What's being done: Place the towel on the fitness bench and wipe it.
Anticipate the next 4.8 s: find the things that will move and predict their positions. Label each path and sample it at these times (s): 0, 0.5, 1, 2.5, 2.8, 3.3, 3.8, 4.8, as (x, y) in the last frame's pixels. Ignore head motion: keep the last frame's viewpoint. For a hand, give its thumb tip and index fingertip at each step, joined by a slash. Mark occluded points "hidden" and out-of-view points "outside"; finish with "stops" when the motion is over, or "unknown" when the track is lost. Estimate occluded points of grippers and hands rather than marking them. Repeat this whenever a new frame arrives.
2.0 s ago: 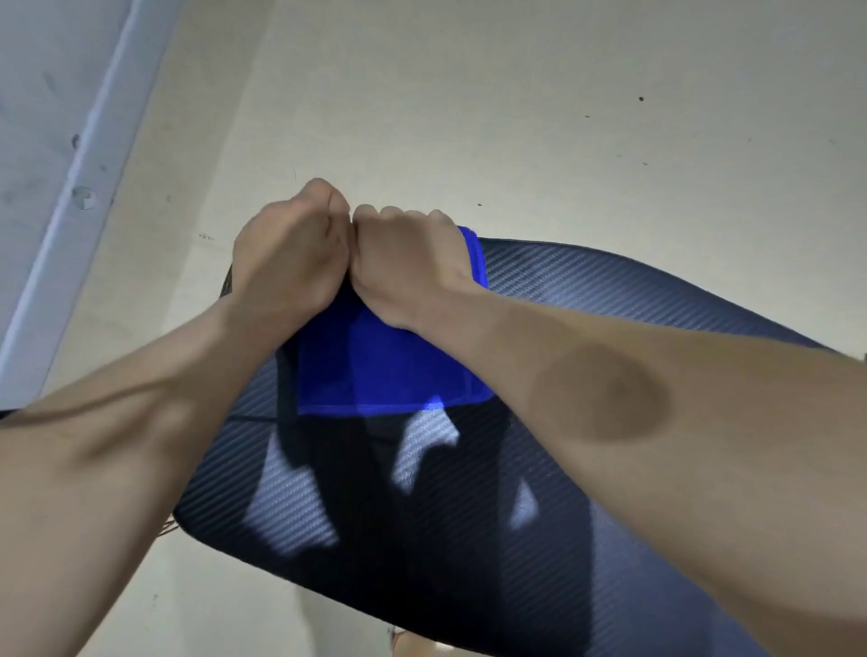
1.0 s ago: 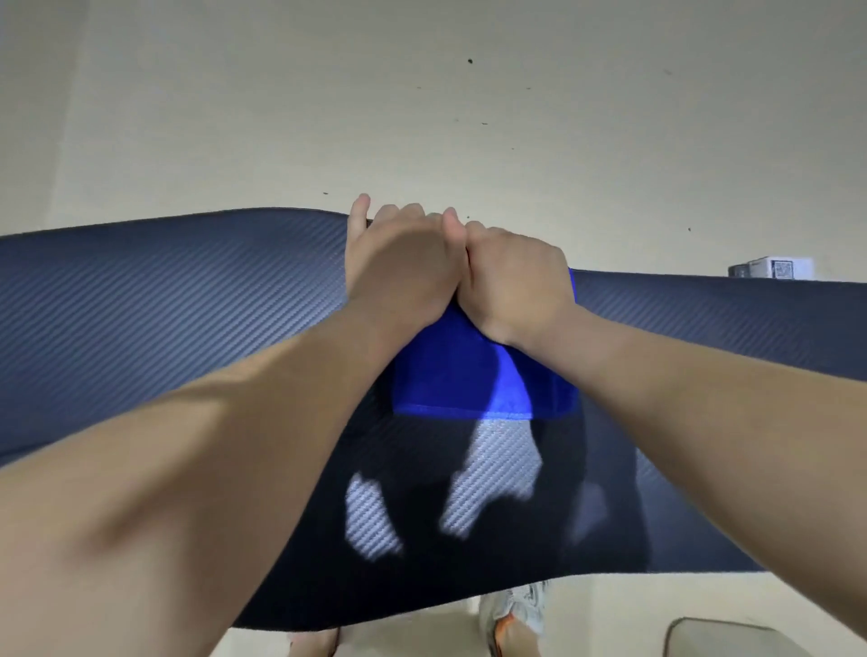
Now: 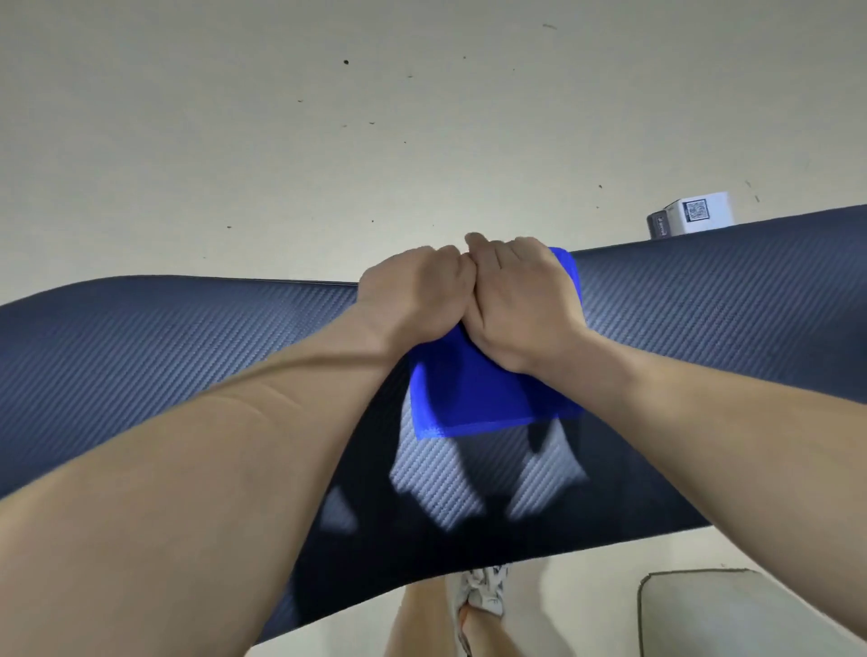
blue microfiber towel: (485, 379) (488, 345) (692, 336) outside outside outside outside (677, 480)
left hand: (457, 255)/(448, 289) (463, 221)/(457, 270) (662, 213)/(640, 253) outside outside outside outside (657, 462)/(673, 447)
right hand: (464, 282)/(484, 274) (465, 253)/(482, 278) (661, 245)/(655, 247) outside outside outside outside (734, 480)/(657, 473)

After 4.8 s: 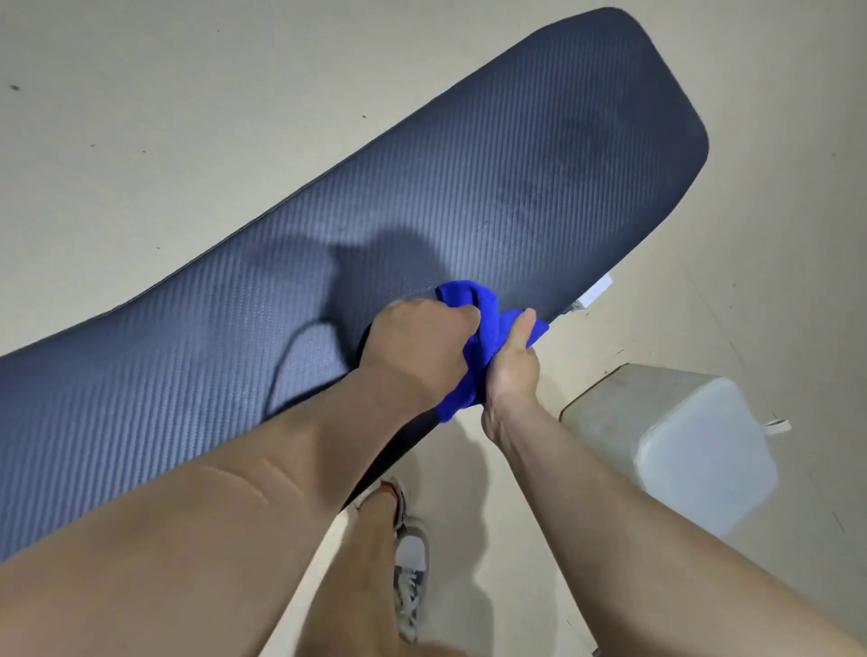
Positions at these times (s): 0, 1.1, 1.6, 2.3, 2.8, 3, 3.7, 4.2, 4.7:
blue microfiber towel: (485, 336) (258, 534) outside outside outside outside outside outside outside
left hand: (455, 331)/(465, 313) (189, 561)/(216, 528) outside outside outside outside outside outside outside
right hand: (523, 312)/(482, 339) (314, 492)/(316, 493) (187, 635)/(212, 613) outside outside outside outside outside outside

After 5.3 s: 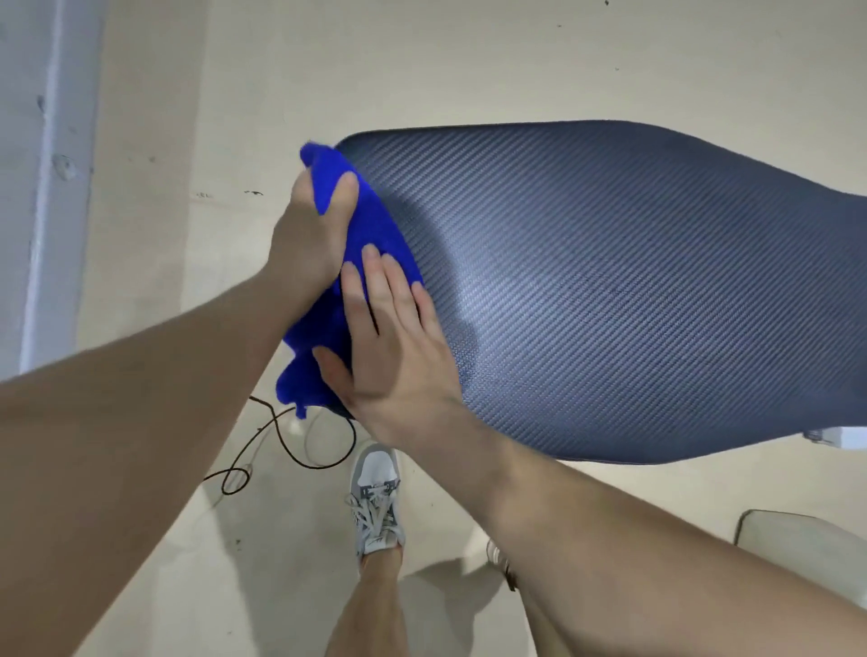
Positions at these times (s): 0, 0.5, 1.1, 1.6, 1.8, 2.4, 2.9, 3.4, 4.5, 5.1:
blue microfiber towel: (345, 271) (388, 341) (525, 300) (478, 278) (611, 315) (608, 359) (601, 356) (649, 385) (766, 281) (679, 360)
left hand: (351, 178)/(343, 177) (362, 297)/(310, 258) (521, 298)/(504, 238) (471, 259)/(443, 194) (614, 321)/(599, 257) (505, 393)/(508, 320) (484, 383)/(490, 377) (562, 333)/(577, 332) (689, 384)/(645, 376) (571, 322)/(581, 334)
right hand: (326, 346)/(357, 266) (420, 433)/(418, 357) (521, 394)/(539, 338) (465, 374)/(490, 315) (598, 413)/(621, 363) (673, 430)/(684, 403) (629, 445)/(621, 432) (687, 420)/(687, 390) (849, 440)/(847, 422) (830, 415)/(800, 407)

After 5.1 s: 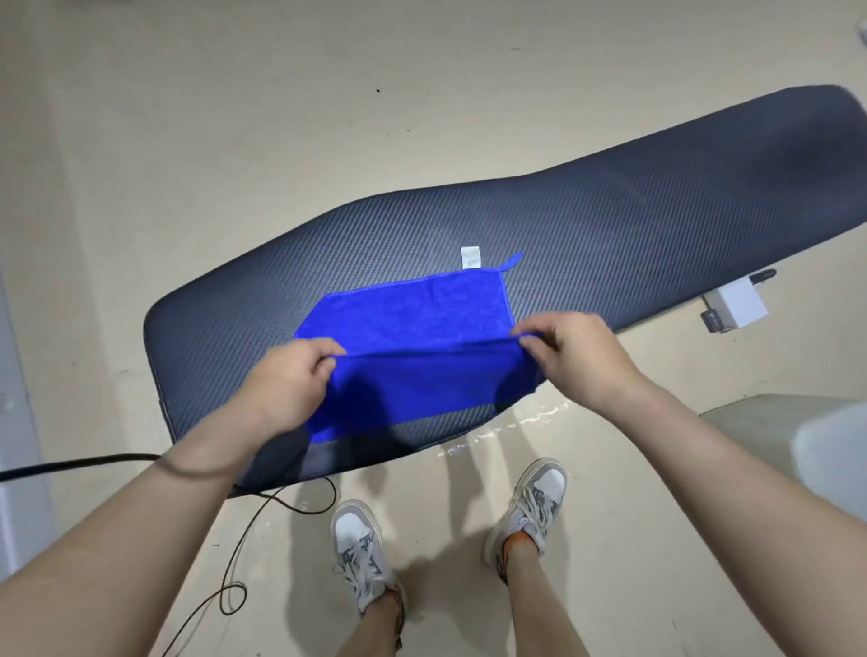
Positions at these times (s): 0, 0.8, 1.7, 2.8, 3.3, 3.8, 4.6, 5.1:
blue microfiber towel: (413, 350) (467, 281) (423, 275) (602, 244) (715, 253) (733, 243) (840, 183) (821, 204)
left hand: (329, 359)/(346, 363) (440, 292)/(423, 254) (404, 255)/(387, 218) (609, 226)/(572, 201) (733, 236)/(722, 202) (741, 244)/(731, 204) (845, 199)/(833, 165) (826, 218)/(816, 181)
right hand: (525, 339)/(511, 342) (491, 320)/(488, 278) (404, 332)/(413, 283) (614, 269)/(610, 229) (724, 280)/(745, 244) (736, 244)/(703, 240) (830, 187)/(818, 188) (833, 213)/(784, 227)

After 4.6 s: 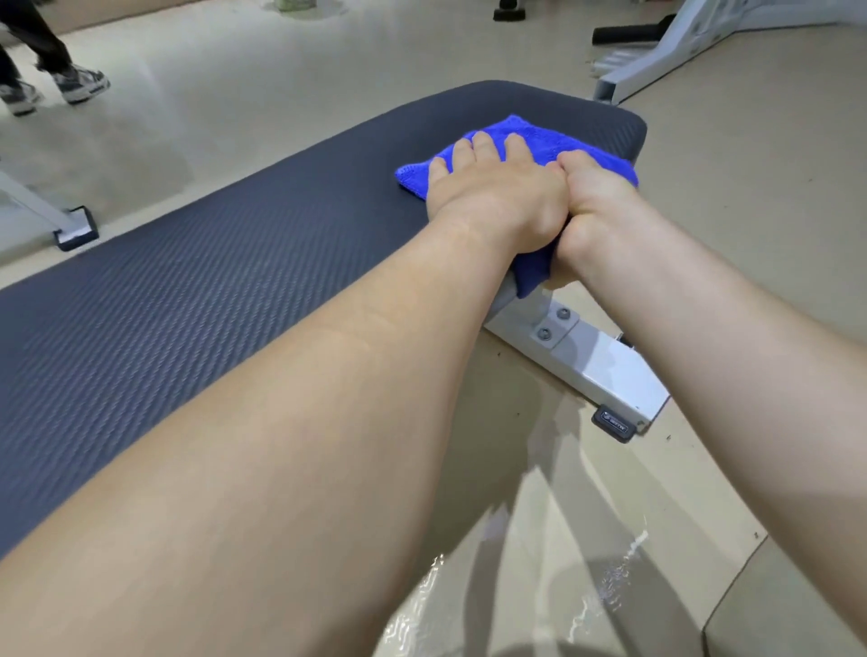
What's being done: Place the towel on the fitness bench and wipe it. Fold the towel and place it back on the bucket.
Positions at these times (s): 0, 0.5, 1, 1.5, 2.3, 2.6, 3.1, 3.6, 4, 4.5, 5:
blue microfiber towel: (535, 152) (514, 187) (313, 345) outside outside outside outside hidden hidden outside outside
left hand: (547, 162)/(504, 137) (529, 199)/(486, 164) (251, 315)/(224, 256) outside unknown
right hand: (537, 167)/(526, 179) (535, 187)/(515, 250) (397, 344)/(409, 365) outside outside (205, 559)/(140, 621) outside unknown

